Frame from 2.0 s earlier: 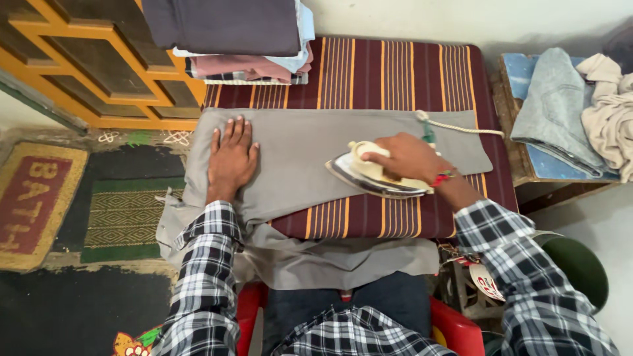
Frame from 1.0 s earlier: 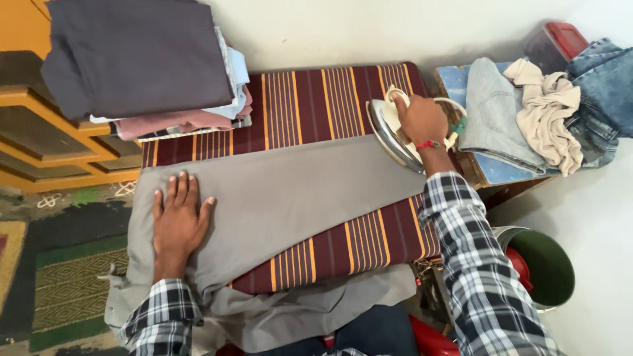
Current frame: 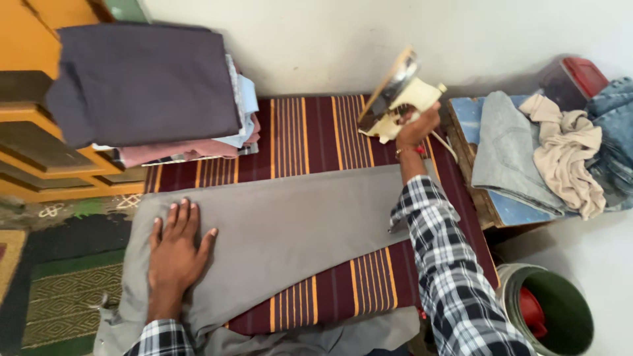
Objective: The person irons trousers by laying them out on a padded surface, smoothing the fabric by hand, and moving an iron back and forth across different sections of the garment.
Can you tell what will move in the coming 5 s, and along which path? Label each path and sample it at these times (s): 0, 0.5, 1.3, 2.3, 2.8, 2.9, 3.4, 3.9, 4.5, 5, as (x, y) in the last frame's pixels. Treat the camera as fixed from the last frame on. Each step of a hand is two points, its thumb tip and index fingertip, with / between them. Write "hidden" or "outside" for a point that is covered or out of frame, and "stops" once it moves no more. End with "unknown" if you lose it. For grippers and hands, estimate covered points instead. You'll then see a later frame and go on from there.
grey trousers: (267, 247) (267, 247) (254, 246) (252, 252) (246, 253) (248, 252) (284, 237) (282, 239) (286, 244) (295, 237)
left hand: (212, 230)/(192, 203) (209, 233)/(190, 205) (106, 287)/(120, 292) (101, 243)/(91, 230) (81, 227)/(30, 190) (76, 223)/(24, 179) (156, 214)/(124, 192) (116, 318)/(115, 309) outside/(105, 329) (100, 350)/(88, 350)
right hand: (439, 105)/(418, 106) (421, 143)/(424, 140) (430, 176)/(440, 176) (443, 193)/(443, 186) (472, 172)/(477, 163) (495, 163)/(499, 153) (508, 182)/(516, 166) (508, 190)/(528, 181) (518, 187)/(520, 178) (505, 186)/(511, 176)

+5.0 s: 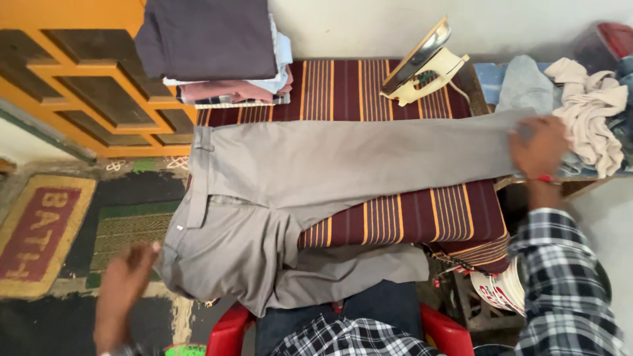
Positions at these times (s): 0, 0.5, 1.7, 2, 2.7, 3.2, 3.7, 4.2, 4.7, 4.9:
left hand: (158, 247)/(147, 250) (207, 130)/(196, 119) (262, 183)/(263, 178) (306, 225)/(306, 217) (296, 199)/(294, 194) (222, 127)/(227, 123) (202, 129)/(190, 124) (192, 133)/(182, 130) stops
right hand: (513, 137)/(520, 128) (422, 129)/(421, 126) (442, 190)/(440, 177) (452, 179)/(449, 174) (456, 158)/(454, 153) (428, 114)/(428, 113) (403, 161)/(403, 146) (462, 172)/(454, 166) (493, 165)/(485, 154) (506, 168)/(496, 160)

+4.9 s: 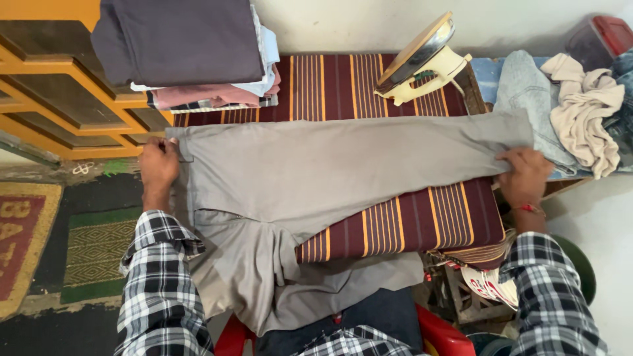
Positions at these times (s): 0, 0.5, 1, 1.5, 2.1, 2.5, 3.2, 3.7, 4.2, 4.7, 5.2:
left hand: (174, 138)/(166, 143) (188, 165)/(177, 178) (179, 194)/(166, 191) (177, 199)/(166, 192) (171, 192)/(167, 199) (174, 188)/(166, 192) (168, 189)/(163, 192) (167, 190)/(162, 191) (172, 172)/(161, 171) (180, 140)/(165, 133) (195, 147)/(188, 137)
right hand: (506, 172)/(496, 164) (446, 191)/(445, 169) (346, 210)/(340, 199) (346, 208)/(345, 199) (350, 218)/(350, 208) (351, 220)/(352, 215) (293, 252)/(294, 245) (395, 149)/(394, 134) (492, 171)/(519, 157) (522, 122)/(530, 116) (518, 126)/(526, 112)

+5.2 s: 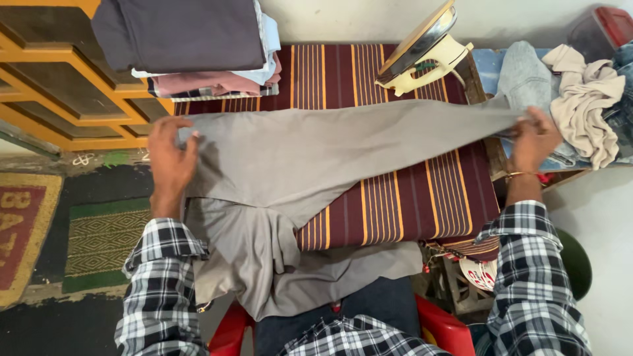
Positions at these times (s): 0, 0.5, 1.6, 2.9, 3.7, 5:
cream electric iron: (424, 54) (424, 54) (424, 54) (428, 51) (332, 166) (246, 148)
left hand: (195, 136)/(188, 126) (259, 120)/(255, 112) (251, 110)/(246, 107) (301, 145)/(294, 123) (169, 148)/(160, 140) (166, 174)/(167, 179)
right hand: (519, 119)/(527, 106) (519, 133)/(527, 122) (503, 84)/(516, 72) (440, 75)/(449, 51) (313, 168)/(324, 143) (214, 153)/(227, 129)

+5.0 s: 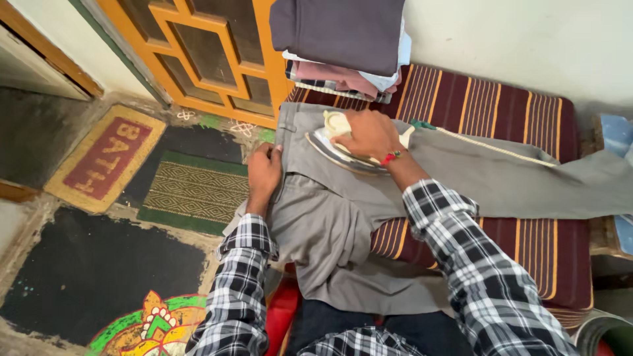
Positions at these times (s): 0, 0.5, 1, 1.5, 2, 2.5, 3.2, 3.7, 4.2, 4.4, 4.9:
cream electric iron: (352, 146) (347, 136) (340, 140) (336, 151) (327, 148) (342, 158) (358, 129) (389, 138) (426, 157) (435, 180) (381, 182)
right hand: (333, 141)/(349, 124) (327, 131)/(340, 116) (319, 140)/(333, 121) (319, 154)/(331, 135) (310, 154)/(322, 133) (324, 161)/(336, 142) (336, 118)/(359, 109) (369, 125)/(391, 116) (412, 153)/(426, 138) (424, 186)/(432, 168) (363, 183)/(380, 165)

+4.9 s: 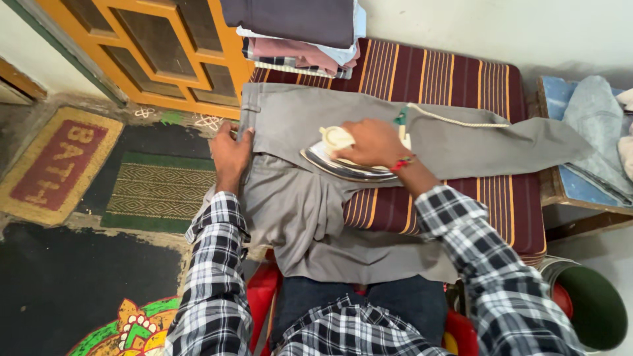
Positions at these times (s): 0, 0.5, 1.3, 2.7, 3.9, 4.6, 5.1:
cream electric iron: (351, 156) (383, 169) (369, 112) (448, 156) (467, 139) (438, 163) (397, 169)
left hand: (251, 129)/(239, 131) (247, 129)/(236, 131) (246, 133)/(236, 134) (249, 128)/(238, 129) (251, 131)/(240, 131) (250, 129)/(239, 130) (301, 156)/(294, 153)
right hand: (332, 156)/(347, 138) (370, 164)/(378, 155) (353, 79)/(371, 88) (436, 136)/(445, 132) (464, 105)/(474, 118) (425, 144)/(433, 140) (379, 148)/(390, 144)

